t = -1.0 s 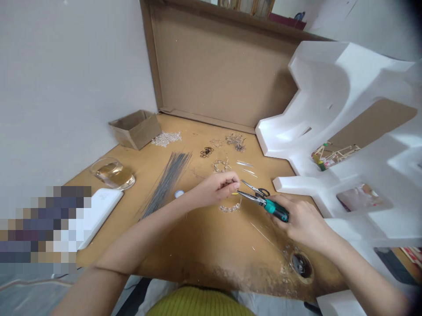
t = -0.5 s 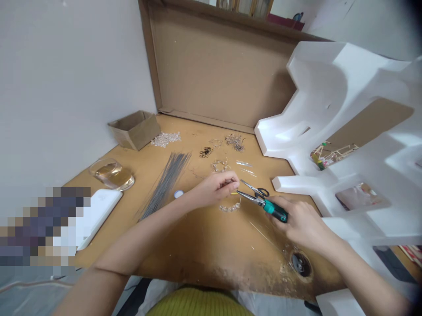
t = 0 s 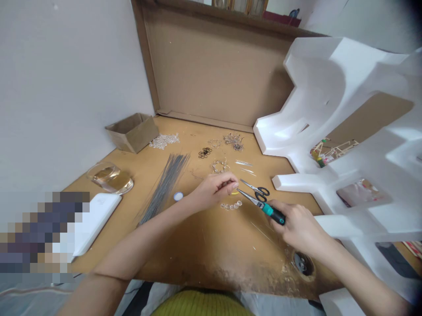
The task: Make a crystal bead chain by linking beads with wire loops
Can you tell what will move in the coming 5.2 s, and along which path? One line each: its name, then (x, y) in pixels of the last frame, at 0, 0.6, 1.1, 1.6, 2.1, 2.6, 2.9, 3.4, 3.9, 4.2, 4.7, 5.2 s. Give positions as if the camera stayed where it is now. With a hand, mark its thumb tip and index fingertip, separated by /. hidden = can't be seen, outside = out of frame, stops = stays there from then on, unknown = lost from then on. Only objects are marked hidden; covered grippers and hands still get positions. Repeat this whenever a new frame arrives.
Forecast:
teal-handled pliers: (266, 208) (275, 186) (267, 191) (261, 190) (259, 190) (256, 192) (257, 191) (255, 192) (254, 192) (246, 197) (235, 200) (227, 207)
crystal bead wire loop: (231, 201) (236, 199) (241, 202) (241, 212) (244, 215) (242, 213) (241, 211) (232, 206) (231, 206) (225, 210) (216, 211) (215, 201)
left hand: (236, 184)/(234, 191) (239, 178)/(237, 183) (240, 185)/(241, 191) (243, 192)/(238, 197) (240, 197)/(239, 201) (234, 197)/(232, 200) (238, 195)/(237, 199) (231, 188)/(228, 194) (234, 197)/(231, 196) (226, 195)/(226, 202) (216, 195)/(219, 203) (217, 184)/(218, 191)
right hand: (273, 217)/(266, 210) (262, 197)/(262, 194) (250, 197)/(250, 193) (247, 197)/(249, 192) (244, 198)/(246, 192) (243, 198)/(245, 194) (242, 195)/(245, 192) (242, 200)/(244, 195) (241, 201)/(243, 195) (235, 206)/(237, 200) (231, 206)/(234, 197) (225, 213)/(227, 200)

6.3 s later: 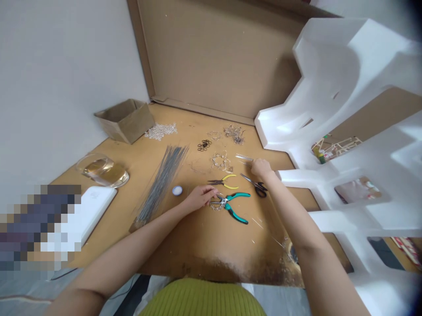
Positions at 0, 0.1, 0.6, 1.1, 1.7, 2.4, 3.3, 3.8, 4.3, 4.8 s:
short thin wire pin: (251, 164) (251, 165) (248, 167) (238, 174) (237, 173) (239, 181) (244, 181) (245, 182) (244, 181) (240, 178)
left hand: (218, 191)/(218, 195) (218, 190)/(218, 192) (216, 177)/(218, 175) unknown

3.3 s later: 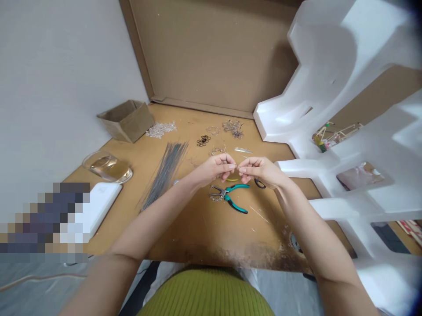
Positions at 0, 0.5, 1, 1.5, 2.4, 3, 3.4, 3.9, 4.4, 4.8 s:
teal-handled pliers: (229, 196) (229, 196) (229, 196) (228, 194) (267, 181) (266, 178) (267, 178) (264, 176) stops
short thin wire pin: (237, 168) (237, 168) (239, 169) (235, 166) (230, 168) (230, 174) (230, 173) (236, 169) (238, 170) (232, 166)
left hand: (237, 168)/(233, 167) (238, 169)/(232, 169) (240, 170)/(237, 172) (237, 166)/(232, 168) (230, 166)/(228, 170) (231, 170)/(228, 174) (230, 168)/(227, 173) (231, 169)/(230, 174) (233, 177)/(233, 179) (227, 168)/(227, 172)
right hand: (240, 171)/(239, 170) (238, 169)/(240, 169) (239, 172)/(240, 167) (236, 211)/(230, 186) (270, 186)/(269, 177) (275, 176)/(269, 168) (273, 179)/(267, 168) (268, 178)/(268, 167) (270, 178)/(271, 168) (272, 178)/(272, 167)

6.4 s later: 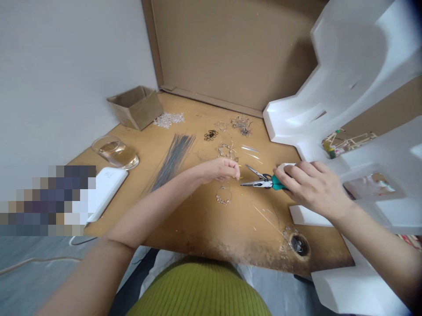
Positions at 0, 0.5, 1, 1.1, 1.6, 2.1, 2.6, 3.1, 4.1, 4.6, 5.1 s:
teal-handled pliers: (272, 183) (275, 182) (278, 183) (280, 179) (269, 186) (267, 187) (266, 187) (267, 186) (260, 200) (253, 198) (269, 193)
left hand: (241, 177)/(237, 178) (243, 177)/(240, 181) (239, 177)/(237, 179) (239, 178)/(236, 179) (242, 175)/(236, 176) (242, 176)/(237, 177) (241, 176)/(236, 177) (242, 175)/(236, 177) (236, 176)/(232, 178) (241, 182)/(235, 184) (238, 187)/(235, 190)
right hand: (287, 178)/(276, 173) (292, 185)/(287, 182) (291, 187)/(283, 177) (292, 185)/(283, 173) (286, 185)/(274, 176) (282, 184)/(271, 176) (281, 185)/(271, 176) (282, 185)/(272, 177) (263, 206)/(266, 200) (253, 199)/(255, 190) (246, 187)/(241, 189)

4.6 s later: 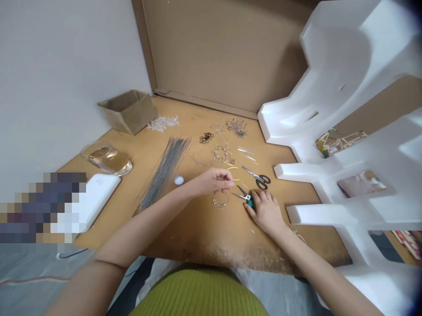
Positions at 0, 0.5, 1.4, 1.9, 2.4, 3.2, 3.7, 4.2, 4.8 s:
teal-handled pliers: (249, 200) (267, 197) stops
crystal bead wire loop: (220, 200) (220, 200) (220, 200) (223, 199) (225, 197) (228, 197) (231, 194) (240, 192) (239, 185)
short thin wire pin: (234, 183) (238, 186) (237, 187) (237, 187) (233, 192) (231, 192) (234, 191) (240, 182) (238, 184)
left hand: (236, 185)/(230, 187) (234, 190)/(231, 193) (223, 185)/(223, 186) (224, 188)/(222, 191) (226, 190)/(223, 194) (229, 190)/(225, 193) (228, 189)/(228, 187) (235, 184)/(234, 186) (233, 175)/(232, 176)
right hand: (249, 201)/(251, 192) (241, 190)/(237, 192) (238, 187)/(237, 189) (238, 186)/(237, 187) (234, 190)/(233, 192) (232, 192)/(232, 194) (235, 189)/(235, 192) (241, 185)/(239, 185) (240, 188)/(236, 186)

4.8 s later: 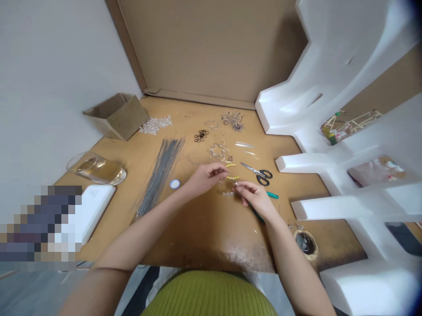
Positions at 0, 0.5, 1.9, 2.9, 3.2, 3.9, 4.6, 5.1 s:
teal-handled pliers: (267, 197) (267, 197) (267, 197) (267, 197) (267, 197) (267, 197) (251, 198) (270, 198)
left hand: (228, 174)/(228, 175) (233, 180)/(232, 183) (232, 185)/(229, 187) (235, 183)/(233, 186) (236, 184)/(238, 184) (244, 176)/(243, 176) (241, 169)/(238, 170) (238, 171)/(235, 171)
right hand: (237, 188)/(233, 186) (237, 187)/(233, 185) (235, 191)/(234, 177) (236, 189)/(230, 188) (239, 187)/(233, 190) (242, 186)/(240, 184) (260, 211)/(257, 193) (278, 216)/(263, 200)

